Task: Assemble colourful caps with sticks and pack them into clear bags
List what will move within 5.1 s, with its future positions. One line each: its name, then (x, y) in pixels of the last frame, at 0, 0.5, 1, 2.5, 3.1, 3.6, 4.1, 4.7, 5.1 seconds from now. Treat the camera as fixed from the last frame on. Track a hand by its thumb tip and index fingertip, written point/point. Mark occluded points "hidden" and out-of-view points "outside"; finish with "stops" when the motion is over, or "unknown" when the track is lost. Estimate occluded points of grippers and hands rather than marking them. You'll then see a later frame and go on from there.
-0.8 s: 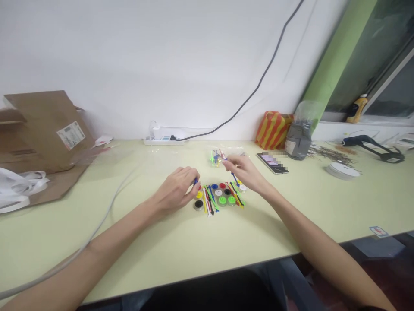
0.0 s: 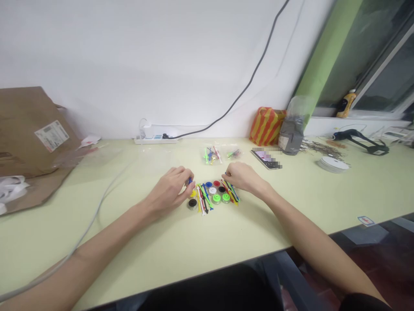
blue round cap: (190, 181) (190, 181) (195, 185) (241, 193) stops
clear plastic bag: (212, 155) (212, 155) (212, 155) (212, 155) (212, 155) (214, 155) (213, 152) (187, 159) (170, 162)
bunch of small colourful sticks and parts: (212, 155) (212, 155) (212, 155) (212, 155) (212, 155) (211, 156) (200, 166) stops
left hand: (192, 183)/(191, 185) (194, 183)/(191, 185) (201, 191)/(194, 181) (191, 184)/(187, 188) (186, 183)/(184, 187) (187, 183)/(184, 187) (188, 183)/(185, 187) (165, 155)/(192, 162) (178, 166)/(177, 161)
right hand: (226, 176)/(231, 180) (226, 175)/(231, 181) (195, 187)/(197, 189) (233, 180)/(244, 180) (217, 169)/(217, 170) (219, 161)/(214, 164) (231, 145)/(224, 137) (215, 168)/(203, 150) (204, 178)/(201, 176)

